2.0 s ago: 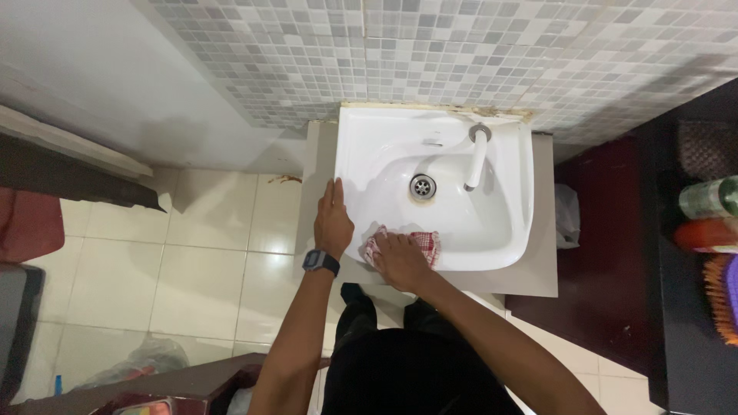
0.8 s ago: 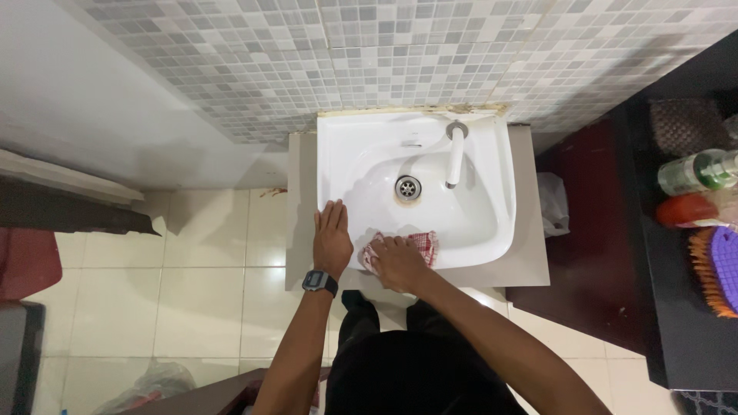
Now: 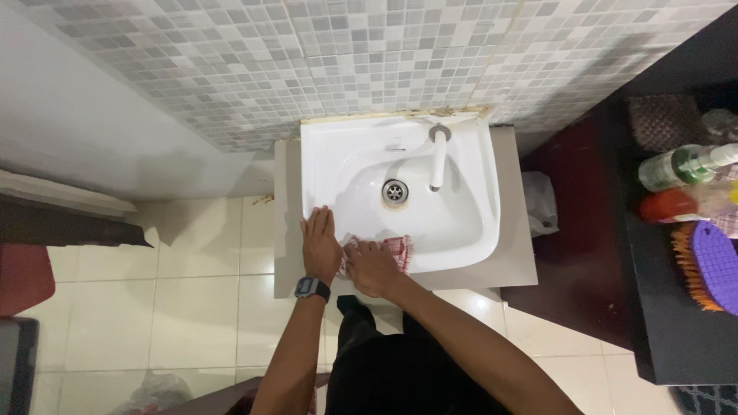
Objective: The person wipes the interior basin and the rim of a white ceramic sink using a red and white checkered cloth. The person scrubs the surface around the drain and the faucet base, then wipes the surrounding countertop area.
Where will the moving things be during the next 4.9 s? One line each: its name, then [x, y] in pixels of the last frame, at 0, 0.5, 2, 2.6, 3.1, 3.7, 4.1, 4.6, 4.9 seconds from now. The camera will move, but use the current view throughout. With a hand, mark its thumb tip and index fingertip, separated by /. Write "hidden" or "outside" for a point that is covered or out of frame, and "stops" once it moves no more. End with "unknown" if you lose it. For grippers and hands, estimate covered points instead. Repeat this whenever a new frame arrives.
red and white checkered cloth: [381, 252] [389, 255] [391, 254] [389, 252] [400, 252] [405, 250] [421, 250] stops
left hand: [335, 238]/[329, 212] [329, 238]/[330, 214] [334, 237]/[338, 223] [329, 234]/[336, 219] [332, 235]/[336, 224] [356, 248]/[358, 237] [360, 248]/[362, 241] [366, 252]/[366, 254] [369, 254]/[368, 253]
right hand: [349, 267]/[349, 247] [363, 272]/[360, 254] [360, 266]/[363, 250] [360, 264]/[361, 250] [370, 265]/[370, 248] [376, 262]/[377, 249] [392, 261]/[392, 248] [393, 262]/[393, 247] [389, 257]/[395, 248]

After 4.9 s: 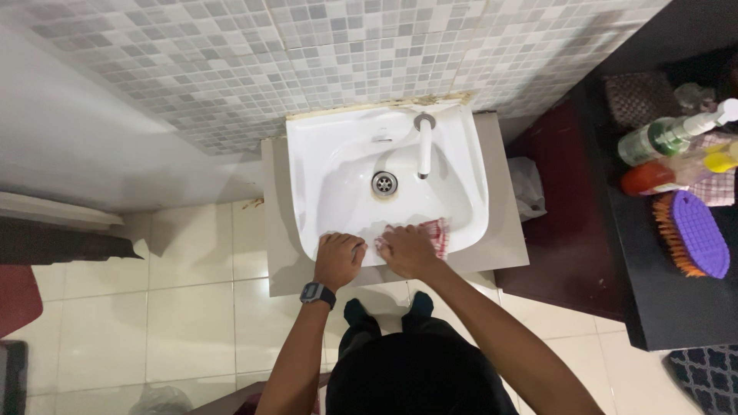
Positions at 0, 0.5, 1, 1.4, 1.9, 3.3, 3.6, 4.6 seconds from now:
red and white checkered cloth: [416, 237] [423, 237] [437, 233] [448, 232] [449, 230] [452, 230] [459, 229] [443, 229]
left hand: [363, 246]/[361, 245] [375, 244]/[376, 244] [377, 244]/[378, 244] [377, 243]/[378, 243] [391, 243]/[392, 241] [405, 246]/[405, 241] [410, 248]/[409, 241] [382, 248]/[373, 244]
right hand: [383, 248]/[387, 240] [392, 247]/[394, 237] [406, 244]/[408, 234] [418, 244]/[417, 233] [419, 244]/[420, 232] [421, 245]/[422, 229] [425, 236]/[431, 231] [408, 238]/[412, 233]

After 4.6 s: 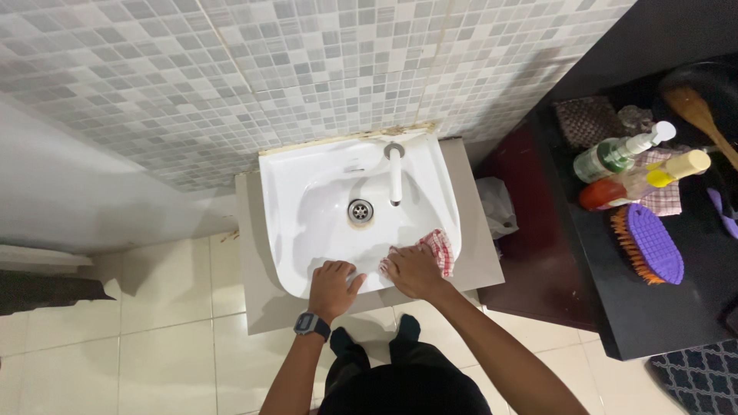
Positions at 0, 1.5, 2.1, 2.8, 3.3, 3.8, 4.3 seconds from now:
red and white checkered cloth: [422, 254] [402, 249] [397, 248] [393, 255] [389, 256] [383, 254] [380, 256]
left hand: [363, 277]/[353, 273] [295, 260]/[294, 231] [295, 252]/[297, 234] [295, 254]/[297, 233] [298, 256]/[298, 233] [315, 258]/[297, 234] [287, 249]/[273, 244]
right hand: [388, 265]/[392, 259] [373, 259]/[374, 261] [367, 264]/[371, 262] [372, 265]/[367, 260] [366, 268]/[362, 258] [360, 267]/[357, 260] [358, 268]/[354, 263]

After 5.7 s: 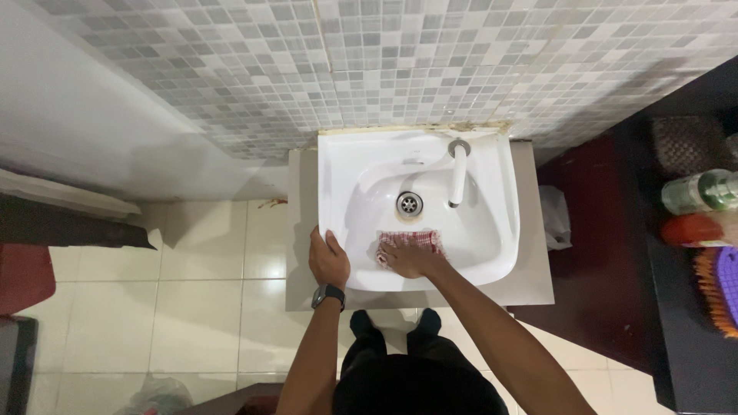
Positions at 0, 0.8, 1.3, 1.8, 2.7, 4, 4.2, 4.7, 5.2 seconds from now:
red and white checkered cloth: [411, 246] [403, 252] [401, 251] [399, 251] [391, 246] [384, 244] [384, 243] [379, 243] [376, 245]
right hand: [381, 256]/[378, 240] [382, 263]/[377, 250] [380, 262]/[372, 248] [380, 261]/[375, 247] [365, 256]/[364, 241] [356, 253]/[355, 235] [362, 254]/[363, 237] [353, 255]/[359, 230] [356, 258]/[361, 231]

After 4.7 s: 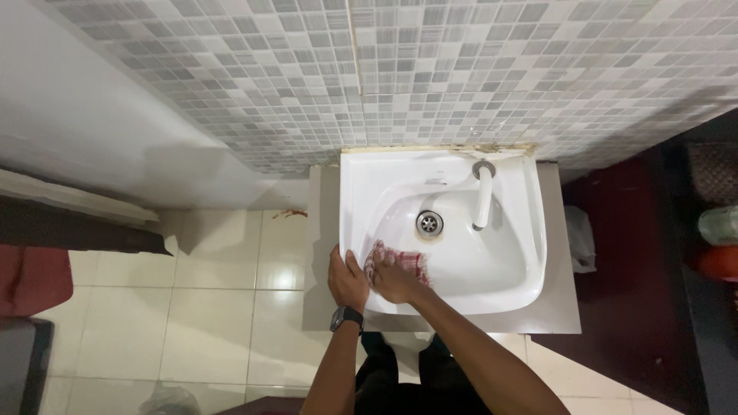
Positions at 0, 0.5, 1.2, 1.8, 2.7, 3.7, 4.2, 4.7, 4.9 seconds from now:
red and white checkered cloth: [397, 264] [394, 265] [392, 270] [392, 264] [392, 266] [379, 253] [380, 252] [380, 253] [385, 246]
right hand: [370, 275]/[376, 250] [373, 279]/[378, 251] [372, 283]/[374, 258] [371, 279]/[377, 254] [373, 277]/[377, 254] [367, 253]/[366, 242] [368, 251]/[378, 234] [367, 256]/[371, 242] [377, 246]/[383, 233]

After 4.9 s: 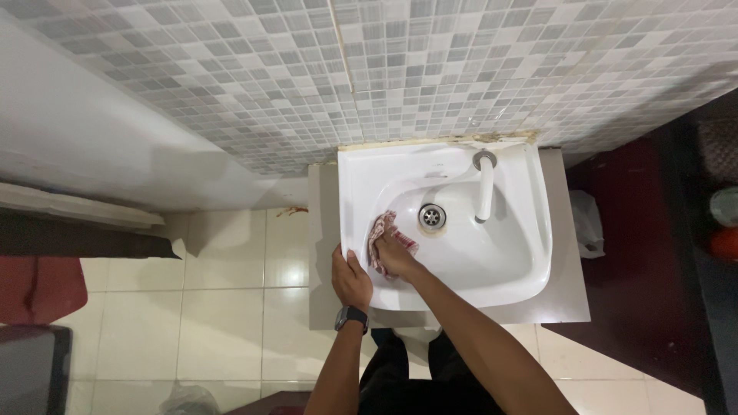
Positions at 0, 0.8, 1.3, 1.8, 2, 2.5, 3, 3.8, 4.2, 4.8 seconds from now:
red and white checkered cloth: [389, 240] [390, 242] [391, 236] [391, 232] [387, 232] [381, 219] [384, 215] [384, 211] stops
left hand: [349, 252]/[344, 243] [358, 201]/[338, 201] [357, 197]/[338, 199] [359, 190]/[338, 204] [355, 186]/[333, 179] stops
right hand: [380, 241]/[386, 227] [374, 245]/[384, 223] [376, 238]/[387, 217] [381, 231]/[392, 217] [378, 229]/[387, 214] [381, 212]/[372, 212] [389, 205]/[378, 213] [386, 192]/[376, 204] stops

